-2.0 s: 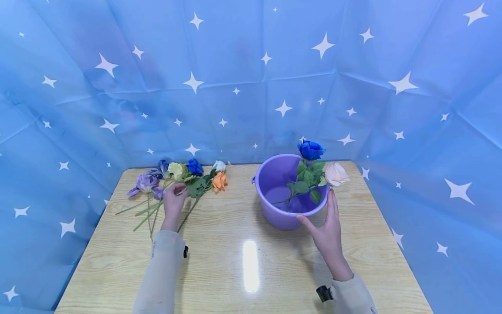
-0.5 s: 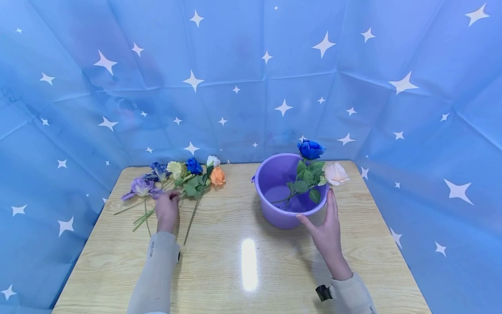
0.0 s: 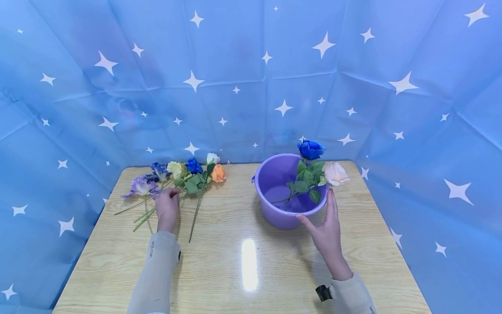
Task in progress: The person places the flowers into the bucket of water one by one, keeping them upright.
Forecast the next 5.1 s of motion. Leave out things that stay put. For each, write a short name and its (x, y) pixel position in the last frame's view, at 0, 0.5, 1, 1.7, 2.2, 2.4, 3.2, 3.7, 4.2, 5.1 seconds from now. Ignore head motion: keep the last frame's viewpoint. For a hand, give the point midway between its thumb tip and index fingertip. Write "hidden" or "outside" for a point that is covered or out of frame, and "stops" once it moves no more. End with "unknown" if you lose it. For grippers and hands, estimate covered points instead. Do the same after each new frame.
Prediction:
white rose: (206, 181) (206, 181) (206, 181) (206, 181) (206, 183) (207, 183) (210, 175) (213, 170) (214, 163) (218, 157)
left hand: (183, 193) (186, 196) (186, 196) (201, 194) (205, 203) (207, 205) (208, 198) (210, 193) (211, 186) (218, 179)

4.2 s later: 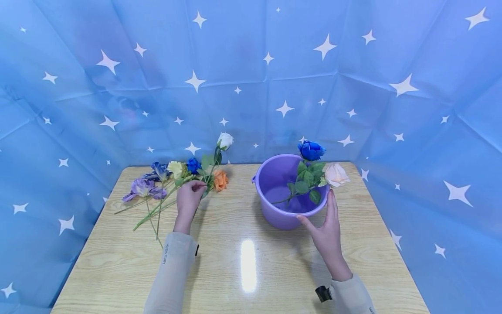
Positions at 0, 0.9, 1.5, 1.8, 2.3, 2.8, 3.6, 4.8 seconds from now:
white rose: (215, 163) (219, 157) (227, 153) (233, 150) (251, 143) (282, 132) (317, 131) (312, 164)
left hand: (212, 186) (219, 179) (226, 174) (232, 170) (246, 163) (272, 154) (302, 154) (296, 176)

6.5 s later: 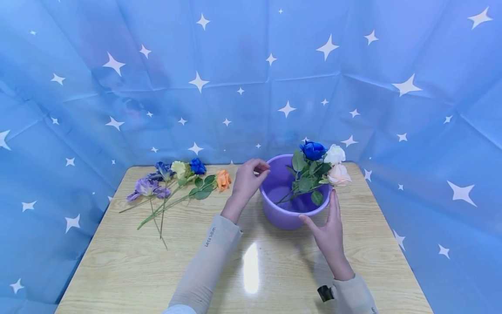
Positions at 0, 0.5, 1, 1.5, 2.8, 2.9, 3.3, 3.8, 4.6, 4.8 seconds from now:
purple iris: (147, 189) (147, 189) (147, 189) (147, 189) (147, 189) (149, 187) (148, 187) (144, 183) (158, 169) (166, 166)
left hand: (276, 169) (255, 169) (226, 174) (188, 176) (156, 203) (157, 204) (158, 204) (155, 202) (159, 187) (165, 183)

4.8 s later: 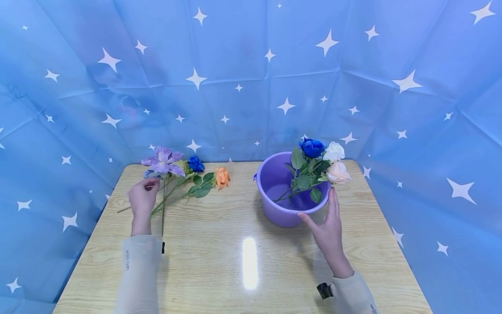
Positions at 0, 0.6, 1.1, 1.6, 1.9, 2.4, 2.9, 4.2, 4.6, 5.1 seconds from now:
purple iris: (163, 165) (190, 155) (212, 147) (237, 142) (253, 140) (284, 133) (316, 128) (306, 164) stops
left hand: (163, 182) (188, 171) (209, 163) (231, 157) (245, 155) (272, 149) (301, 145) (273, 154) (257, 150) (236, 151)

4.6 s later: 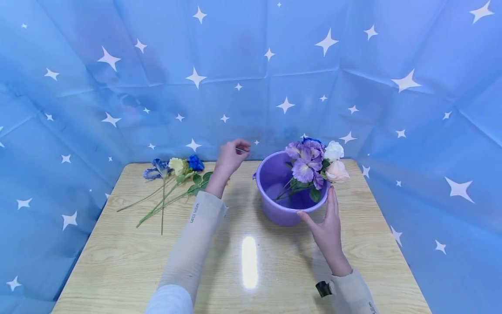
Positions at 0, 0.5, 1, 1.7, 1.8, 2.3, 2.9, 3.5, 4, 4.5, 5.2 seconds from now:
left hand: (256, 150) (236, 150) (218, 157) (188, 174) (185, 177) (178, 189) (171, 192) (168, 190) (167, 191) stops

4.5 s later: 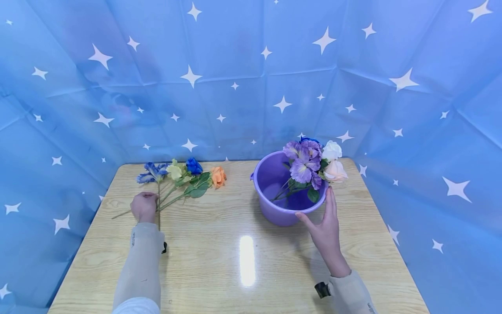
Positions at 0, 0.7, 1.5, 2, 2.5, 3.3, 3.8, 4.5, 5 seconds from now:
pale yellow iris: (173, 172) (174, 171) (170, 165) (172, 162) (175, 157) (181, 149) (188, 145) (200, 145) (211, 145)
left hand: (162, 197) (163, 195) (158, 190) (159, 185) (162, 181) (170, 174) (176, 169) (186, 169) (196, 168)

